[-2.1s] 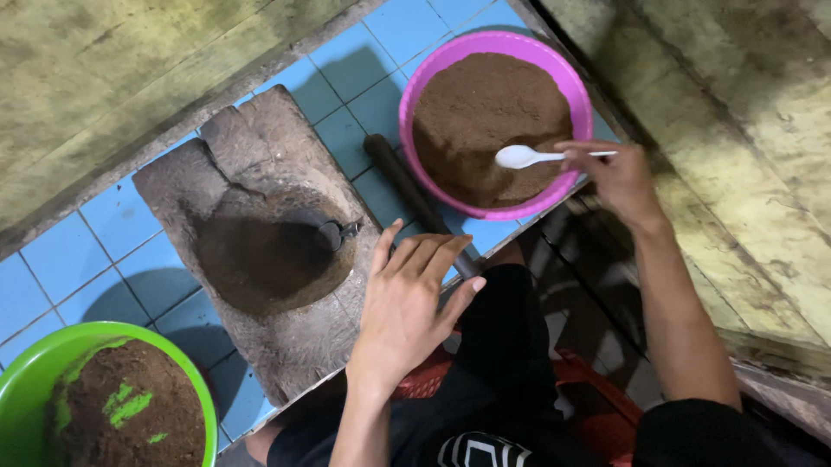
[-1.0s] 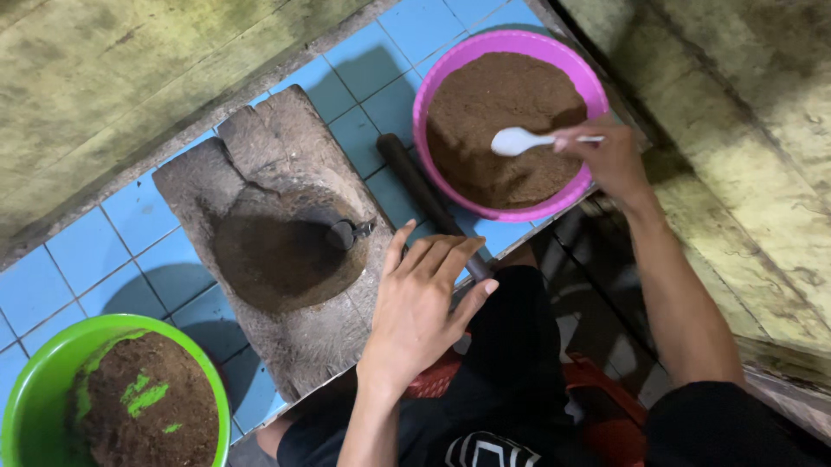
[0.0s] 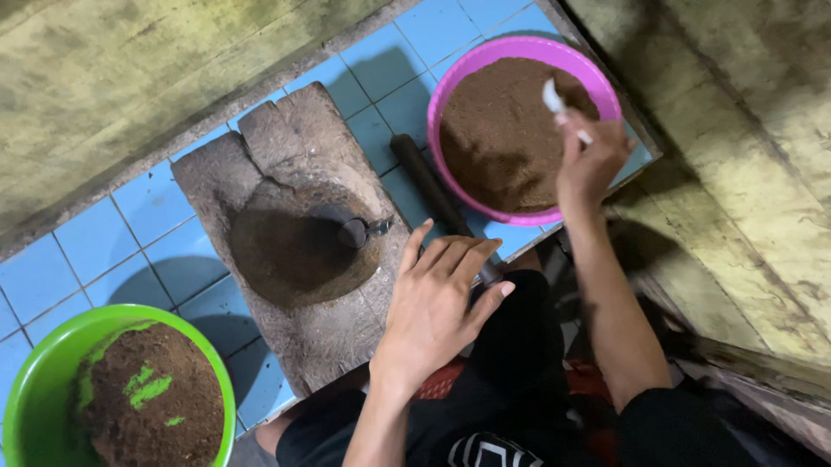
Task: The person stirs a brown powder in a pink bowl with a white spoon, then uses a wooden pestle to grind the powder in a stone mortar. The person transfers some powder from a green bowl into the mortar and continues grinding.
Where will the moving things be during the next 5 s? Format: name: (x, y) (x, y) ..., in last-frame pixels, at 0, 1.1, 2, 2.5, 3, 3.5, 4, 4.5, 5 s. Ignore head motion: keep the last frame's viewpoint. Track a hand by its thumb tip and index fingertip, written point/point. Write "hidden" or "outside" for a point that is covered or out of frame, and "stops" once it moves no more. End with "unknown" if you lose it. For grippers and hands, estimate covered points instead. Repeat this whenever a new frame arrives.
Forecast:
white plastic spoon: (565, 113) (534, 125) (497, 133) (543, 155) (521, 171) (546, 185) (494, 176) (538, 124) (568, 163)
right hand: (566, 118)/(568, 111) (532, 140)/(528, 133) (494, 154)/(496, 133) (561, 155)/(553, 153) (540, 176)/(534, 172) (563, 192)/(559, 186) (508, 186)/(501, 174) (555, 128)/(552, 120) (582, 166)/(579, 164)

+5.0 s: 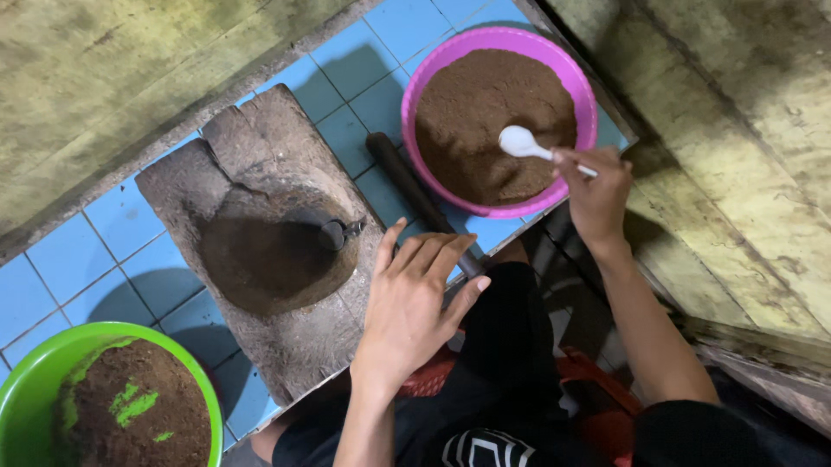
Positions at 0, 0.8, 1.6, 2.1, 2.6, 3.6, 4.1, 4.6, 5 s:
white plastic spoon: (543, 153) (579, 115) (487, 143) (480, 181) (480, 136) (555, 162) (506, 178) (520, 153) (514, 189)
right hand: (556, 155)/(554, 154) (593, 115)/(592, 115) (481, 161)/(480, 144) (475, 197)/(480, 188) (481, 148)/(485, 137) (570, 169)/(570, 161) (522, 186)/(516, 178) (540, 160)/(533, 155) (535, 197)/(527, 188)

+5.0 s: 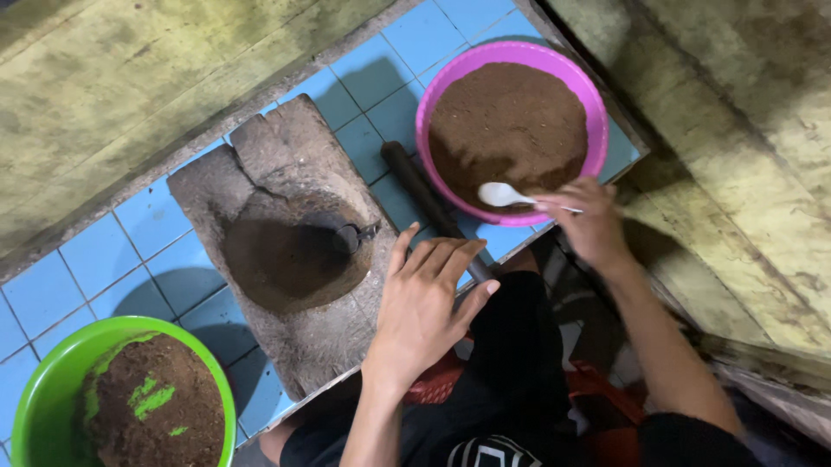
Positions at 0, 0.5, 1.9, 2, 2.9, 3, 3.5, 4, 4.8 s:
white plastic spoon: (523, 198) (585, 146) (497, 184) (514, 171) (528, 182) (545, 173) (543, 178) (498, 170) (560, 142)
right hand: (544, 207)/(536, 198) (597, 152)/(599, 144) (491, 204)/(495, 193) (509, 192)/(516, 176) (533, 199)/(533, 189) (555, 184)/(554, 181) (547, 183)/(550, 187) (502, 184)/(503, 177) (564, 143)/(565, 159)

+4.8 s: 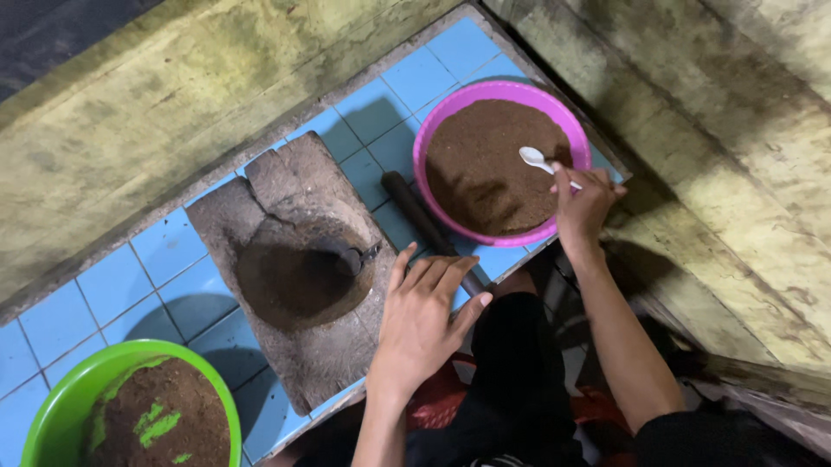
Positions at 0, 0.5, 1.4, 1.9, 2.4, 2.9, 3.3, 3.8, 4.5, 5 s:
white plastic spoon: (548, 167) (517, 220) (491, 208) (494, 197) (483, 206) (483, 223) stops
rectangular stone mortar: (299, 267) (299, 267) (299, 267) (299, 267) (299, 267) (299, 267) (315, 265) (321, 257) (304, 282) (318, 288)
left hand: (488, 293)/(477, 263) (490, 293)/(478, 262) (492, 296)/(476, 261) (478, 296)/(471, 268) (422, 320)/(423, 292) (283, 336)/(289, 312) (227, 227)/(187, 191) (219, 205)/(209, 188) (149, 302)/(165, 302) (214, 406)/(204, 418)
right hand: (551, 168)/(553, 183) (524, 230)/(522, 225) (501, 218)/(498, 218) (500, 207)/(497, 202) (471, 230)/(469, 225) (391, 302)/(385, 285) (393, 308)/(390, 267) (400, 293)/(391, 260) (398, 240)/(390, 226) (374, 161)/(377, 168)

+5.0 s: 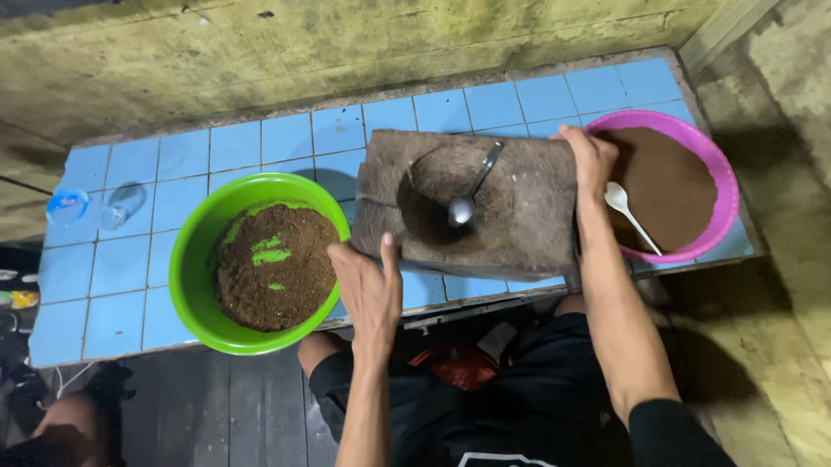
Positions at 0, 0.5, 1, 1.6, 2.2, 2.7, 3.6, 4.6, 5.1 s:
dark wooden pestle: (571, 272) (571, 272) (569, 259) (616, 233) (616, 152) (614, 162) (670, 180) (511, 206) (517, 207)
metal spoon: (475, 185) (475, 185) (475, 185) (475, 185) (475, 185) (475, 159) (383, 179) (283, 239) (219, 268)
left hand: (382, 234)/(357, 246) (405, 261)/(358, 259) (390, 220)/(355, 198) (389, 213)/(366, 191) (440, 186)/(425, 167) (474, 175)/(455, 169) (377, 158)/(403, 179) (253, 248)/(295, 245) (197, 266)/(221, 254)
right hand: (560, 126)/(555, 134) (572, 152)/(567, 146) (556, 273)/(581, 255) (610, 247)/(623, 222) (602, 121)/(607, 135) (604, 133)/(606, 151) (777, 177)/(731, 206) (529, 185)/(537, 205) (550, 182)/(554, 197)

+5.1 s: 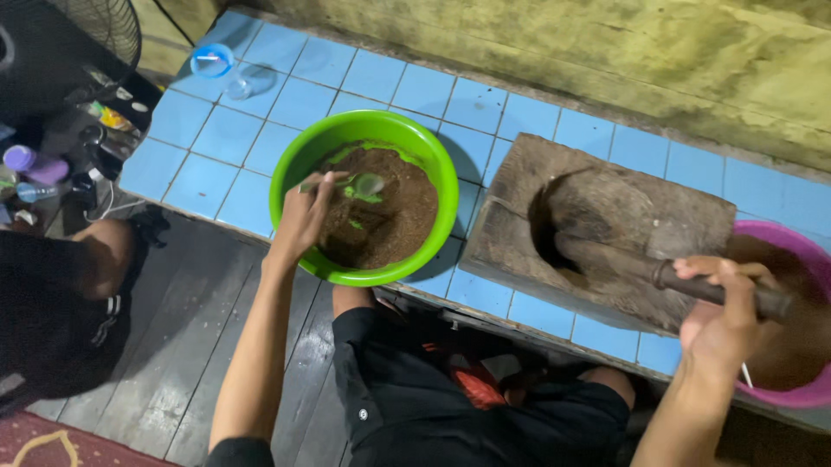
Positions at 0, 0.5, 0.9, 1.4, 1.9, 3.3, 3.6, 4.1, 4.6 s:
metal spoon: (344, 185) (369, 197) (362, 190) (341, 154) (356, 185) (344, 183) (341, 181) stops
left hand: (330, 175)/(349, 173) (370, 192)/(378, 192) (366, 186)/(375, 190) (337, 151)/(342, 147) (362, 184)/(367, 196) (330, 176)/(348, 183) (329, 174)/(347, 181) (324, 173)/(343, 180) (322, 172)/(340, 177)

